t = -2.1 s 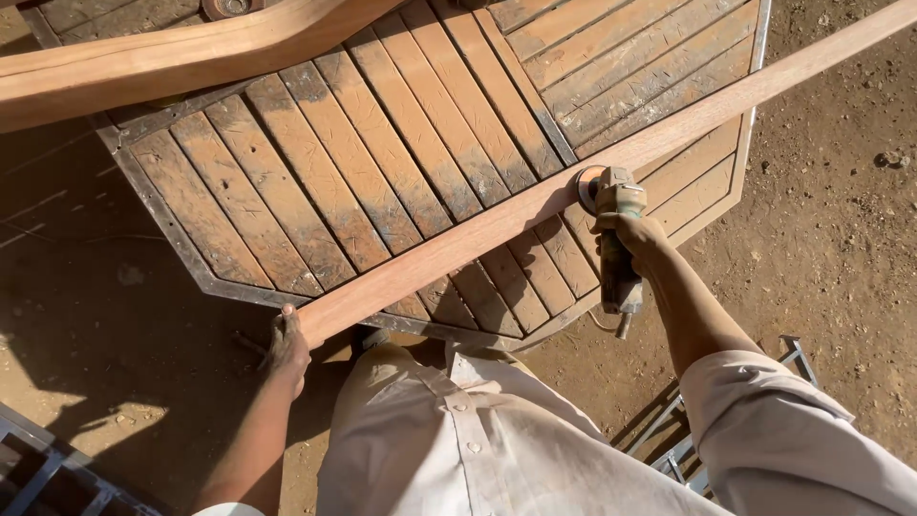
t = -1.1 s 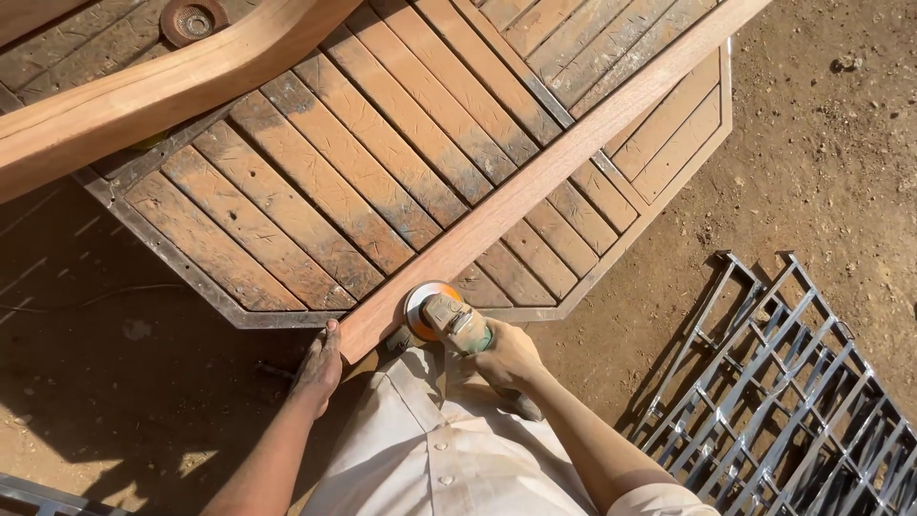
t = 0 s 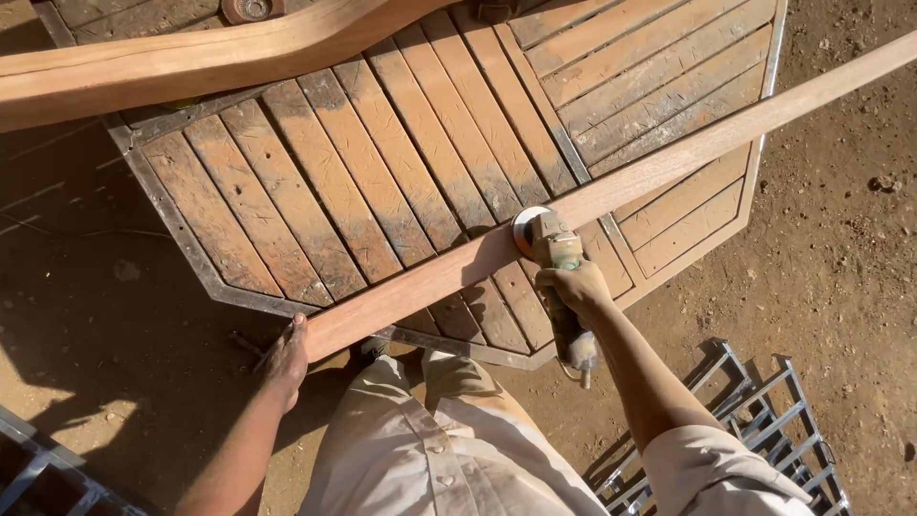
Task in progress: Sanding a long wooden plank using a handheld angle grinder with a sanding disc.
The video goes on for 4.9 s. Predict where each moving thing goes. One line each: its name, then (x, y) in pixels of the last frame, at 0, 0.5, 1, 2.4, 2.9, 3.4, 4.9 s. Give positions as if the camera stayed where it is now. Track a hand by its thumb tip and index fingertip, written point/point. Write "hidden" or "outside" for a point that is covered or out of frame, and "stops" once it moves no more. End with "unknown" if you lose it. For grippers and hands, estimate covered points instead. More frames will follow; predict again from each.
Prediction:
green angle grinder with sanding disc: (562, 280) (577, 275) (369, 374) (393, 383) (348, 423) (357, 415) (472, 348)
long straight wooden plank: (609, 192) (591, 204) (555, 219) (551, 221) (544, 226) (540, 229) (570, 214)
left hand: (298, 308)/(294, 325) (309, 319)/(308, 322) (250, 307)/(311, 338) (241, 296)/(317, 323) (237, 296)/(315, 323) (232, 297)/(311, 322) (218, 321)/(292, 327)
right hand: (536, 276)/(547, 279) (553, 274)/(561, 275) (356, 405)/(376, 386) (357, 408)/(388, 390) (325, 455)/(358, 416) (322, 443)/(361, 424) (445, 353)/(461, 349)

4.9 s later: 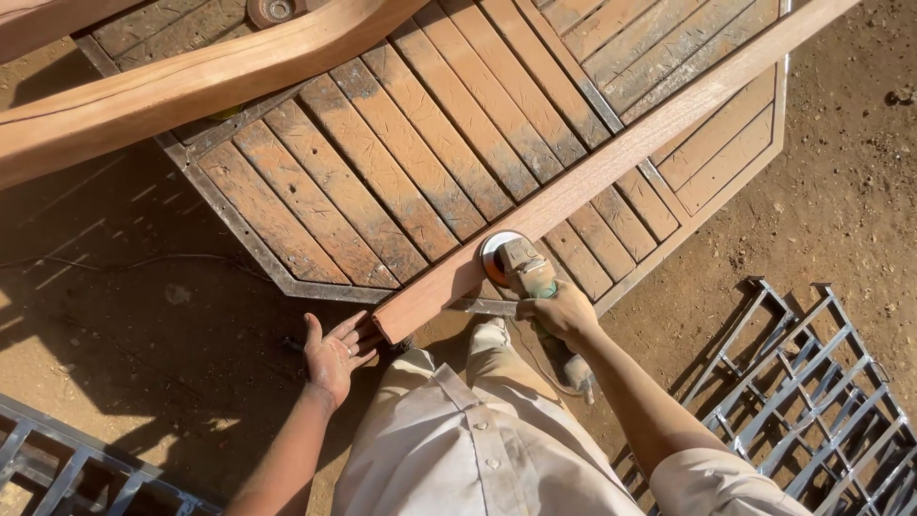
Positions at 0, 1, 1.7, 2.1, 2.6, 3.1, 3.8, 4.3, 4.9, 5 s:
green angle grinder with sanding disc: (543, 301) (717, 177) (720, 244) (680, 266) (527, 313) (638, 243) (634, 235) (708, 205) (674, 233) (722, 201)
long straight wooden plank: (619, 156) (674, 119) (588, 189) (563, 212) (550, 224) (543, 227) (550, 222) (555, 216) stops
left hand: (303, 311)/(364, 310) (514, 267)/(487, 219) (439, 334)/(407, 304) (406, 369)/(375, 331) (422, 357)/(391, 315) (425, 353)/(390, 325) (430, 352)/(388, 327) (422, 355)/(385, 333) stops
right hand: (519, 308)/(532, 304) (697, 170)/(699, 176) (700, 259)/(705, 250) (653, 270)/(665, 266) (528, 339)/(545, 319) (617, 248)/(628, 241) (615, 249)/(619, 234) (688, 208)/(694, 210) (662, 246)/(664, 237) (701, 207)/(709, 205)

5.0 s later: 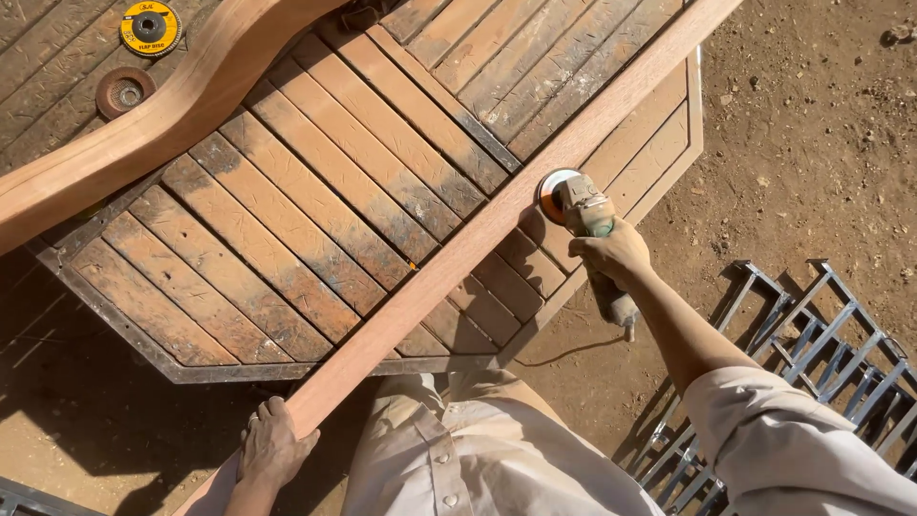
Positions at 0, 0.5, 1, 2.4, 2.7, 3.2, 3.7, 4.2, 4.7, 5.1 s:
green angle grinder with sanding disc: (598, 241) (433, 347) (497, 308) (497, 334) (438, 361) (610, 211) (658, 163) (552, 237) (581, 209) (707, 91)
long straight wooden plank: (466, 251) (471, 245) (450, 264) (405, 310) (429, 290) (471, 241) (474, 239) (460, 254) (470, 252) (476, 240)
left hand: (317, 432)/(282, 413) (319, 430)/(280, 404) (298, 455)/(240, 415) (276, 475)/(221, 438) (348, 402)/(312, 364) (369, 373)/(314, 341) (370, 375)/(314, 345) (389, 353)/(339, 326) (444, 307)/(397, 280) (445, 305)/(398, 283)
right hand: (574, 251)/(587, 245) (445, 383)/(444, 347) (478, 323)/(493, 307) (476, 349)/(490, 342) (436, 401)/(452, 359) (590, 221)/(600, 211) (634, 169)/(642, 164) (548, 265)/(553, 241) (578, 238)/(577, 212) (680, 102)/(693, 100)

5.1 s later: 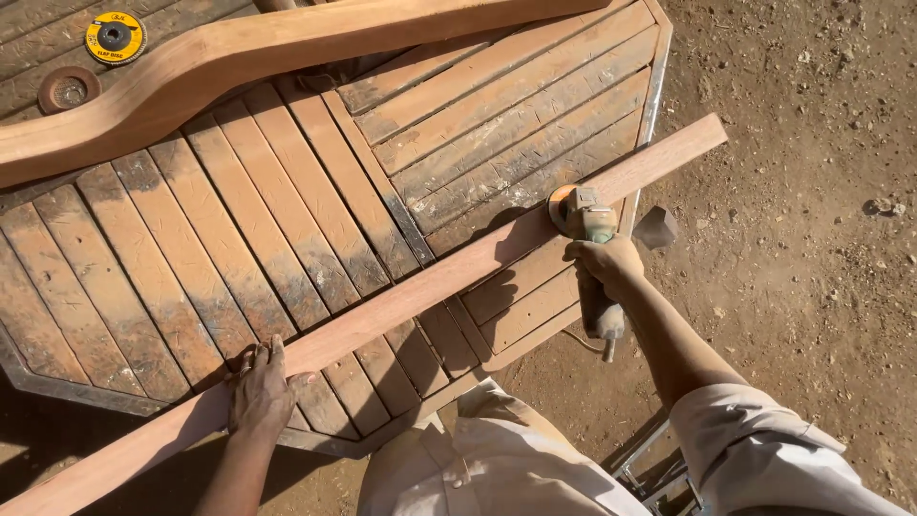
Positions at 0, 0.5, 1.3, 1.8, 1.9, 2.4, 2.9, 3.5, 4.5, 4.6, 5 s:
green angle grinder with sanding disc: (593, 255) (451, 329) (521, 320) (425, 358) (462, 329) (408, 346) (586, 279) (692, 213) (559, 262) (576, 256) (646, 240)
long straight wooden plank: (372, 318) (356, 326) (357, 323) (352, 327) (353, 327) (339, 334) (357, 323) (400, 304) (397, 306) (401, 302) (404, 301)
left hand: (313, 379)/(275, 343) (310, 375)/(272, 336) (291, 384)/(280, 334) (312, 369)/(278, 338) (301, 382)/(276, 333) (313, 371)/(275, 332) (310, 383)/(273, 331) (447, 293)/(398, 257) (446, 291)/(399, 260) (441, 297)/(400, 260) (438, 305)/(403, 266)
right hand: (568, 257)/(580, 259) (445, 362)/(462, 332) (499, 333)/(514, 325) (425, 395)/(434, 365) (445, 360)/(464, 331) (391, 383)/(413, 348) (559, 278)/(572, 275) (664, 214)/(677, 213) (550, 288)/(557, 267) (567, 283)/(576, 260) (622, 244)/(638, 238)

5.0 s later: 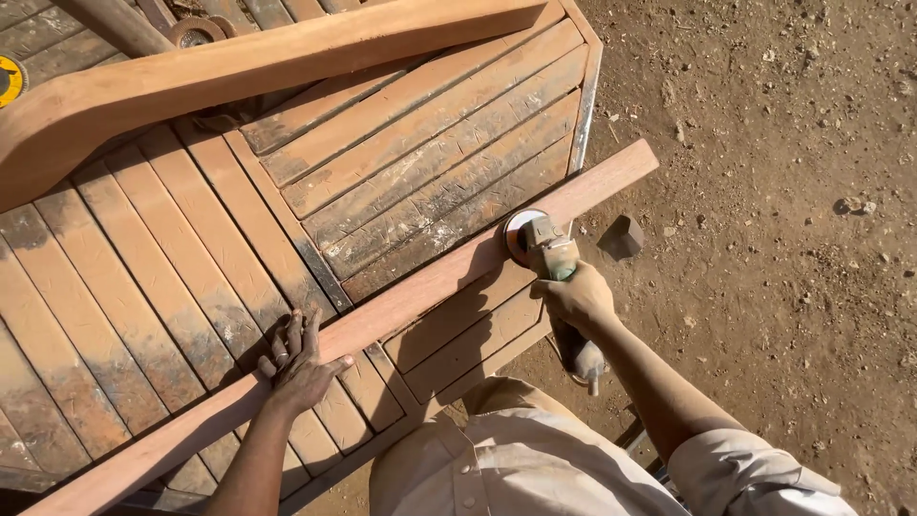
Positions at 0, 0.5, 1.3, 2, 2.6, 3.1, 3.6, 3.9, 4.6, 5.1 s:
green angle grinder with sanding disc: (562, 284) (576, 273) (577, 289) (615, 258) (599, 256) (577, 273) (597, 250) (617, 238) (502, 299) (619, 264)
left hand: (352, 356)/(316, 314) (332, 373)/(321, 317) (321, 385)/(304, 325) (327, 375)/(301, 326) (319, 387)/(298, 322) (322, 383)/(297, 324) (321, 381)/(295, 324) (328, 378)/(295, 323) (320, 378)/(297, 319) (315, 386)/(294, 321)
right hand: (534, 290)/(556, 279) (549, 279)/(565, 277) (549, 291)/(571, 290) (589, 262)/(602, 261) (578, 268)/(588, 265) (556, 295)/(566, 282) (574, 267)/(583, 259) (592, 255)/(607, 250) (497, 329)/(507, 307) (596, 278)/(608, 276)

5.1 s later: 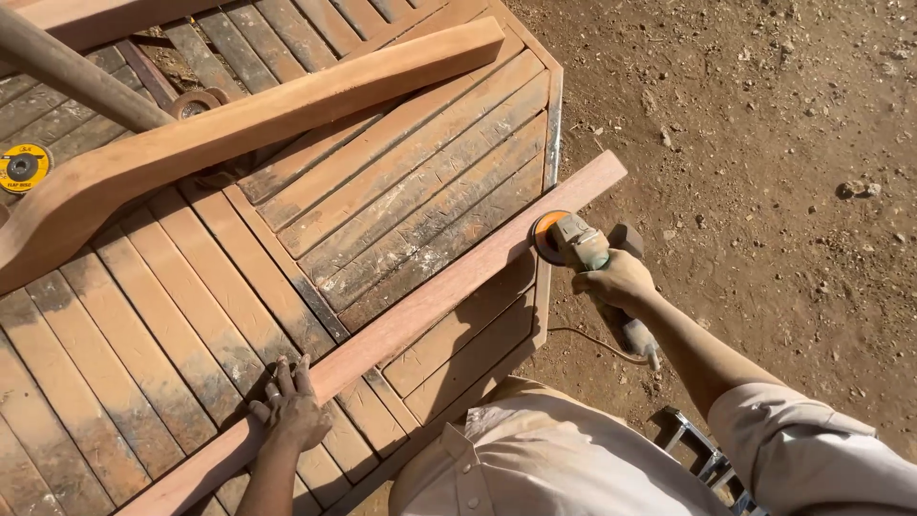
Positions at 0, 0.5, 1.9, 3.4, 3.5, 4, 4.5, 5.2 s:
green angle grinder with sanding disc: (599, 272) (638, 242) (362, 407) (280, 494) (318, 460) (316, 468) (404, 435) (348, 438)
long straight wooden plank: (327, 378) (328, 374) (272, 417) (261, 423) (271, 417) (270, 416) (268, 417) (251, 431)
left hand: (323, 419)/(300, 357) (330, 414)/(297, 363) (242, 513)/(182, 480) outside outside outside outside outside
right hand: (578, 288)/(591, 285) (612, 246)/(619, 240) (367, 447)/(379, 413) outside/(304, 490) (315, 505)/(338, 454) (308, 510)/(331, 457) (380, 441)/(394, 441) (329, 443)/(345, 444)

